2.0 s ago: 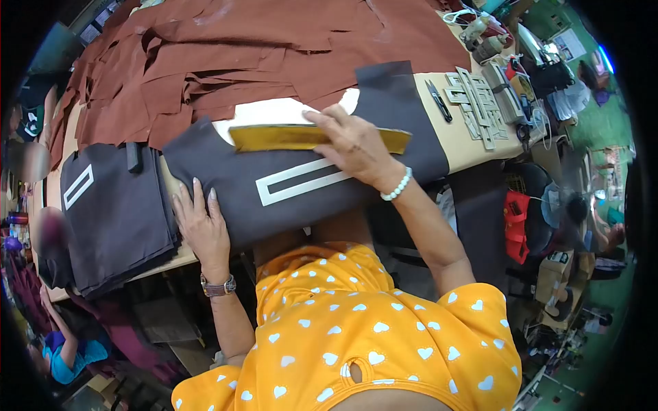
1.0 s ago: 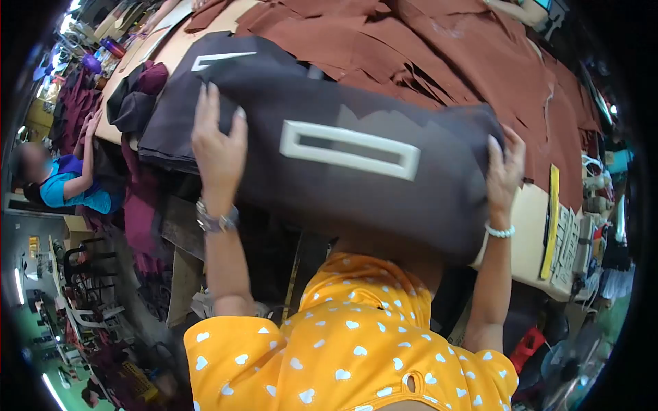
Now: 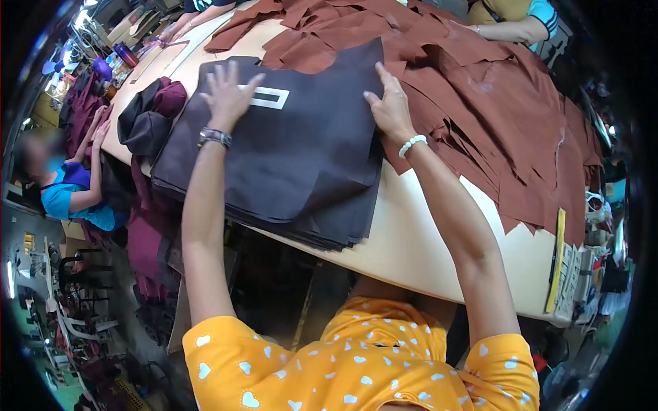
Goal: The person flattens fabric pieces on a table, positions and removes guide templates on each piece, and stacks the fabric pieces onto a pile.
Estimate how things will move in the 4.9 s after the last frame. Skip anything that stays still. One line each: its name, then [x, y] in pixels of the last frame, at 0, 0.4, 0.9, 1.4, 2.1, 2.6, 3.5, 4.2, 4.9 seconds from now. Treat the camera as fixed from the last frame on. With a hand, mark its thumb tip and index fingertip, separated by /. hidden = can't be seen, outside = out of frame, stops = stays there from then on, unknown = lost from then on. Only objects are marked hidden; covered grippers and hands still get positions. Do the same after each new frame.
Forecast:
dark fabric panel with white frame: [278, 139] [282, 148] [281, 150] [287, 156] stops
plain dark fabric panel: [538, 356] [538, 356] [538, 356] [538, 356] [538, 356] [538, 356] [529, 385] stops
dark metal weight bar: hidden hidden hidden [429, 77] [353, 134] stops
left hand: [259, 80]/[229, 61] [295, 93]/[274, 79] [300, 93]/[283, 76] [310, 100]/[284, 75] [310, 104]/[285, 69] [456, 254]/[459, 216] unknown
right hand: [370, 90]/[381, 67] [379, 135]/[380, 129] [358, 105]/[370, 96] [414, 53]/[413, 57] [371, 242]/[383, 204] [516, 358]/[518, 356] [507, 353]/[507, 353] [510, 356]/[513, 353] [510, 356]/[514, 351]

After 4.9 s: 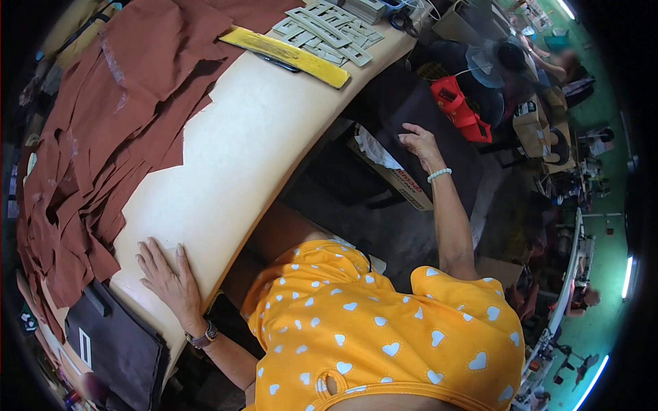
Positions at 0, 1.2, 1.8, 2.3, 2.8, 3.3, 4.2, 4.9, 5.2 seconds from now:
plain dark fabric panel: [442, 146] [428, 141] [436, 139] [438, 139] [438, 134] [442, 137] [425, 131] [431, 137] [444, 159]
right hand: [401, 139]/[402, 126] [367, 124]/[372, 120] [377, 117]/[379, 118] [394, 111]/[396, 112] [404, 113]/[406, 109] [425, 93]/[419, 96] [449, 104]/[442, 102] [432, 126]/[430, 123] [479, 190]/[478, 184]

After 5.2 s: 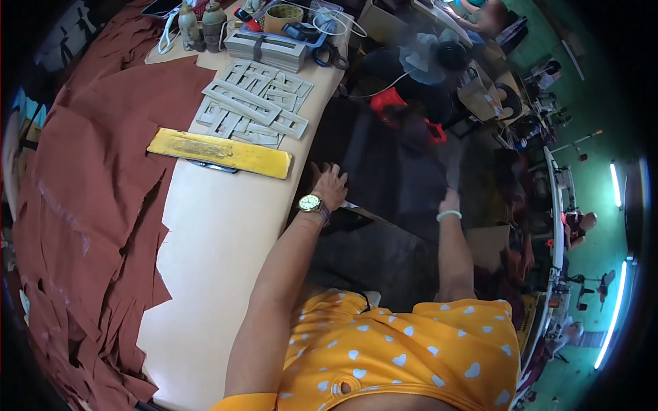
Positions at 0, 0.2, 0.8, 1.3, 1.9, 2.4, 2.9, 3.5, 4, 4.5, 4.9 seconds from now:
plain dark fabric panel: [403, 173] [418, 181] [338, 202] [191, 345] [193, 359] [191, 338] [184, 352] [173, 345] [168, 392] [164, 380] [160, 358]
left hand: [344, 189]/[343, 175] [344, 190]/[344, 175] [279, 145]/[297, 148] [173, 401]/[169, 392] outside [140, 388]/[124, 378] [136, 394]/[110, 388] [189, 370]/[153, 367] outside/[143, 391] [192, 407]/[164, 403] [202, 397]/[174, 390]
right hand: [445, 195]/[443, 188] [474, 221]/[476, 218] [315, 205]/[303, 187] [209, 314]/[200, 308] [185, 220]/[185, 179] [181, 199]/[184, 166] [187, 198]/[173, 189] [148, 208]/[124, 187] [115, 403]/[91, 380] [145, 357]/[131, 301] [142, 306]/[125, 265]

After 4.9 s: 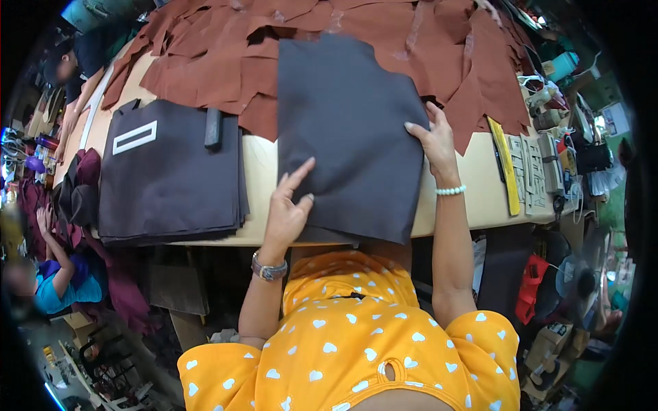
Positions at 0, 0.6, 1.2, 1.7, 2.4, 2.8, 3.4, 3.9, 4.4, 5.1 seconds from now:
plain dark fabric panel: [350, 144] [358, 156] [349, 157] [402, 132] [436, 159] [418, 172] [411, 168] [407, 161] [407, 163] [423, 160]
left hand: [310, 197]/[312, 161] [306, 202]/[309, 186] [292, 221]/[303, 204] [368, 137]/[374, 128] [422, 116]/[439, 115] [425, 159]/[423, 145] [422, 182]/[420, 151] [414, 179]/[417, 159] [414, 185]/[416, 165] [371, 80]/[373, 75]
right hand: [407, 124]/[424, 104] [330, 233]/[331, 190] [347, 219]/[347, 213] [442, 184]/[451, 177] [487, 163]/[484, 150] [455, 163]/[453, 157] [445, 179]/[444, 177] [445, 176]/[445, 181] [444, 179]/[445, 187] [472, 223]/[481, 220]

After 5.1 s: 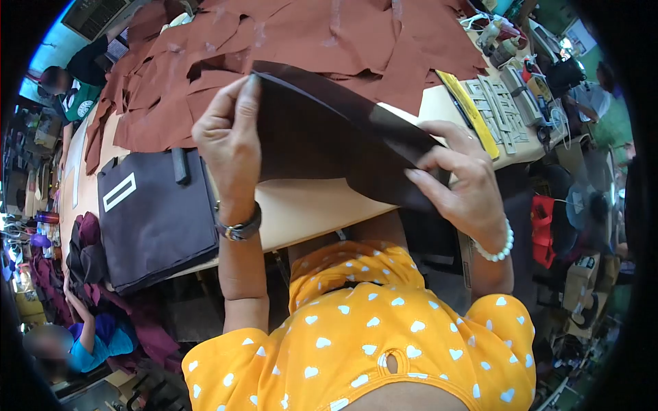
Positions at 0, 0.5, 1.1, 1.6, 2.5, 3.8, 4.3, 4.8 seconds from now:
plain dark fabric panel: [329, 132] [327, 125] [329, 128] [320, 120] hidden [303, 142] stops
left hand: [253, 83]/[260, 76] [232, 76]/[238, 72] [219, 89]/[225, 82] [195, 89]/[203, 83] unknown
right hand: [416, 176]/[427, 171] [463, 168]/[471, 165] [476, 157]/[478, 158] [468, 135]/[460, 116] unknown

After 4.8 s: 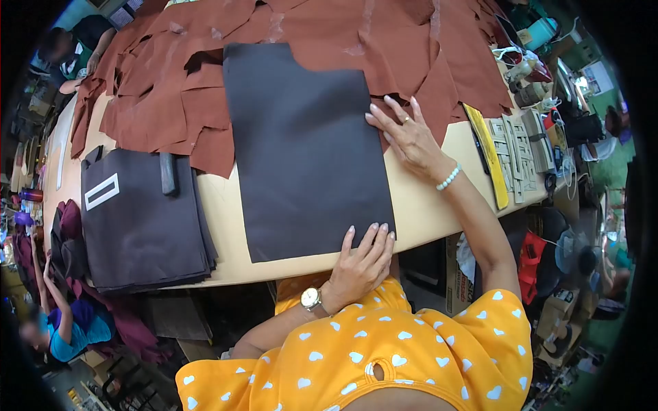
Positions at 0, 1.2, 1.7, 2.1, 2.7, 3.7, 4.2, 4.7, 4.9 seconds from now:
plain dark fabric panel: [311, 159] [313, 158] [319, 181] [312, 214] [315, 215] [316, 215] [314, 207] [335, 193] [334, 185]
black thread snips: [480, 153] hidden [478, 144] [421, 177] [393, 164] [413, 163] [476, 176] stops
left hand: [385, 261]/[390, 237] [357, 92]/[344, 71] [370, 106]/[366, 105] [369, 149]/[370, 150] [374, 161]/[378, 161] [375, 163]/[378, 163] [379, 142]/[379, 126] [268, 217]/[261, 215] [272, 216]/[261, 209]
right hand: [389, 133]/[372, 108] [479, 155]/[484, 149] [475, 153]/[481, 151] [427, 182]/[426, 172] [396, 166]/[388, 155] [414, 161]/[412, 146] [392, 176]/[414, 141] [345, 197]/[348, 163] [311, 206]/[310, 182]

